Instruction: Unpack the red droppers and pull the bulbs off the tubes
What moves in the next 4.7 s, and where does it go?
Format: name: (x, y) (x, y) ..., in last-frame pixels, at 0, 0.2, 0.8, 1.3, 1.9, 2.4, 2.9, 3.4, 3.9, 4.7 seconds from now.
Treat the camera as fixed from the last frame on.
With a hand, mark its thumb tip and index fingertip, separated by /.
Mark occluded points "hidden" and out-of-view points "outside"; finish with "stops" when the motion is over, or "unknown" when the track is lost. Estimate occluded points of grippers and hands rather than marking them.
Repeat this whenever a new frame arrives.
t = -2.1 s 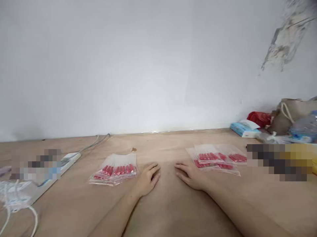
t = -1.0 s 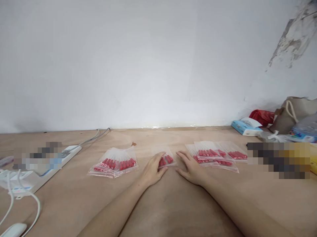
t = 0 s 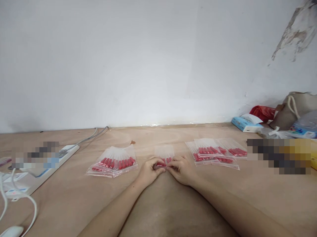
clear zip bag: (164, 157) (165, 156) (166, 155) (166, 155) (164, 163) (164, 165) (164, 165) (163, 166) (164, 164) (161, 160)
bunch of red-bulb droppers: hidden hidden hidden hidden hidden hidden hidden (171, 163) (180, 158) (182, 149)
left hand: (166, 169)/(165, 166) (165, 168)/(169, 167) (165, 166)/(169, 168) (165, 166)/(169, 169) (170, 182)/(172, 161) (164, 170)/(163, 160) (165, 171)/(163, 163) (165, 171)/(164, 164) (162, 169)/(161, 164) (159, 164)/(156, 159)
right hand: (168, 167)/(167, 170) (169, 165)/(168, 168) (170, 163)/(170, 167) (169, 161)/(170, 166) (179, 159)/(175, 161) (173, 167)/(172, 162) (173, 169)/(173, 162) (172, 169)/(173, 164) (183, 160)/(183, 157) (185, 156)/(180, 153)

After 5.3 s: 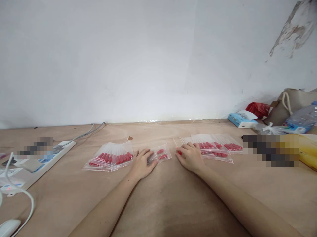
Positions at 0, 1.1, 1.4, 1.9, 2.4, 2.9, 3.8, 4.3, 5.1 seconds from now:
clear zip bag: (159, 155) (159, 155) (159, 152) (156, 150) (143, 145) (131, 149) stops
clear zip bag: (121, 156) (121, 156) (121, 156) (121, 156) (121, 156) (122, 155) (120, 154) (146, 147) (161, 153)
bunch of red-bulb droppers: hidden (169, 152) (186, 136) (182, 145) hidden hidden hidden hidden (186, 148)
left hand: (158, 160)/(155, 153) (156, 160)/(156, 152) (155, 159)/(154, 150) (153, 155)/(155, 149) (150, 152)/(146, 148) (128, 148)/(120, 142) (117, 151)/(113, 145) (138, 144)/(137, 137) (165, 164)/(168, 164)
right hand: (177, 152)/(177, 153) (171, 155)/(168, 153) (184, 138)/(182, 135) (182, 150)/(176, 148) (178, 152)/(175, 148) (178, 153)/(176, 145) (178, 152)/(177, 147) (170, 162)/(168, 154) (169, 160)/(169, 161)

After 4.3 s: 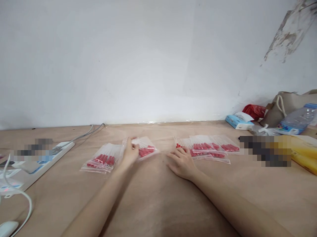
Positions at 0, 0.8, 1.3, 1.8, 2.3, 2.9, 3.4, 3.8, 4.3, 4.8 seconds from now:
clear zip bag: (145, 148) (160, 154) (160, 154) (159, 153) (163, 161) (163, 165) (162, 164) stops
bunch of red-bulb droppers: hidden hidden hidden hidden hidden hidden (167, 160) (170, 155) (180, 139) (176, 147)
left hand: (137, 145)/(136, 138) (164, 164)/(167, 165) (162, 164)/(162, 165) (162, 161)/(164, 164) (157, 158)/(158, 149) (162, 172)/(162, 159) (161, 169)/(161, 159) (160, 167)/(159, 160) stops
right hand: (169, 162)/(166, 155) (168, 161)/(167, 162) (166, 162)/(164, 163) (167, 160)/(164, 163) (174, 168)/(174, 170) (169, 158)/(170, 160) (168, 159)/(169, 157) (170, 155)/(170, 154) (181, 140)/(179, 138) (174, 151)/(173, 151)

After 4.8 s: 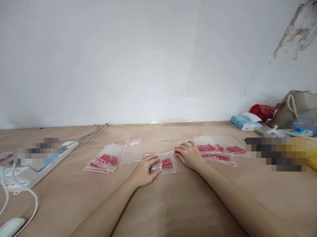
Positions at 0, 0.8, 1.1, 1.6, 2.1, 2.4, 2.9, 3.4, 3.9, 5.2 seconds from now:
bunch of red-bulb droppers: hidden (165, 164) (166, 166) (187, 146) (181, 147) stops
single red-bulb dropper: hidden hidden hidden (164, 166) (164, 166) (164, 166) (164, 166) (173, 163) (192, 144) hidden
left hand: (161, 170)/(162, 159) (158, 167)/(161, 161) (158, 167)/(162, 160) (158, 169)/(161, 160) (158, 168)/(161, 160) (158, 168)/(162, 160) (159, 168)/(161, 158) (156, 164)/(162, 158) (158, 166)/(161, 160) unknown
right hand: (177, 152)/(176, 152) (171, 165)/(172, 164) (171, 167)/(170, 164) (192, 142)/(190, 140) (184, 147)/(177, 144) (179, 150)/(174, 148) (179, 160)/(180, 162) (179, 163)/(178, 162) (190, 145)/(191, 145) (188, 149)/(188, 150)

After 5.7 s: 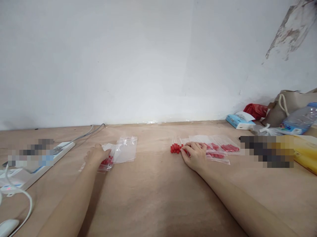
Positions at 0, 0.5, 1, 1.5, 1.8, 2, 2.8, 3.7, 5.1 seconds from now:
clear zip bag: (106, 157) (97, 141) (158, 153) (156, 153) (155, 152) (155, 153) (155, 152) (157, 169) (155, 163)
bunch of red-bulb droppers: hidden hidden hidden hidden hidden hidden hidden (162, 164) (170, 153)
left hand: (110, 149)/(102, 148) (94, 140)/(87, 138) (153, 149)/(151, 142) (160, 164)/(163, 164) (159, 163)/(159, 164) (159, 164)/(159, 164) (161, 161)/(163, 163) (158, 176)/(162, 160) (156, 170)/(156, 155)
right hand: (184, 149)/(183, 150) (183, 149)/(182, 150) (169, 164)/(166, 160) (168, 159)/(165, 160) (168, 162)/(166, 163) (167, 161)/(165, 162) (166, 160)/(164, 163) (172, 160)/(169, 161) (171, 153)/(171, 153)

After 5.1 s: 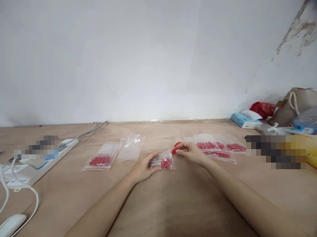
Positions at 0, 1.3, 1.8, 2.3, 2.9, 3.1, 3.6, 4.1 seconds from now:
clear zip bag: (162, 161) hidden (162, 169) stops
bunch of red-bulb droppers: hidden (164, 168) (164, 168) (166, 168) (184, 134) (170, 145) (166, 148) (166, 148)
right hand: (176, 151)/(176, 151) (177, 150)/(175, 150) (170, 170)/(169, 168) (171, 169)/(169, 167) (189, 133)/(187, 127) (170, 144)/(165, 142) (176, 150)/(172, 150) (165, 173)/(170, 175)

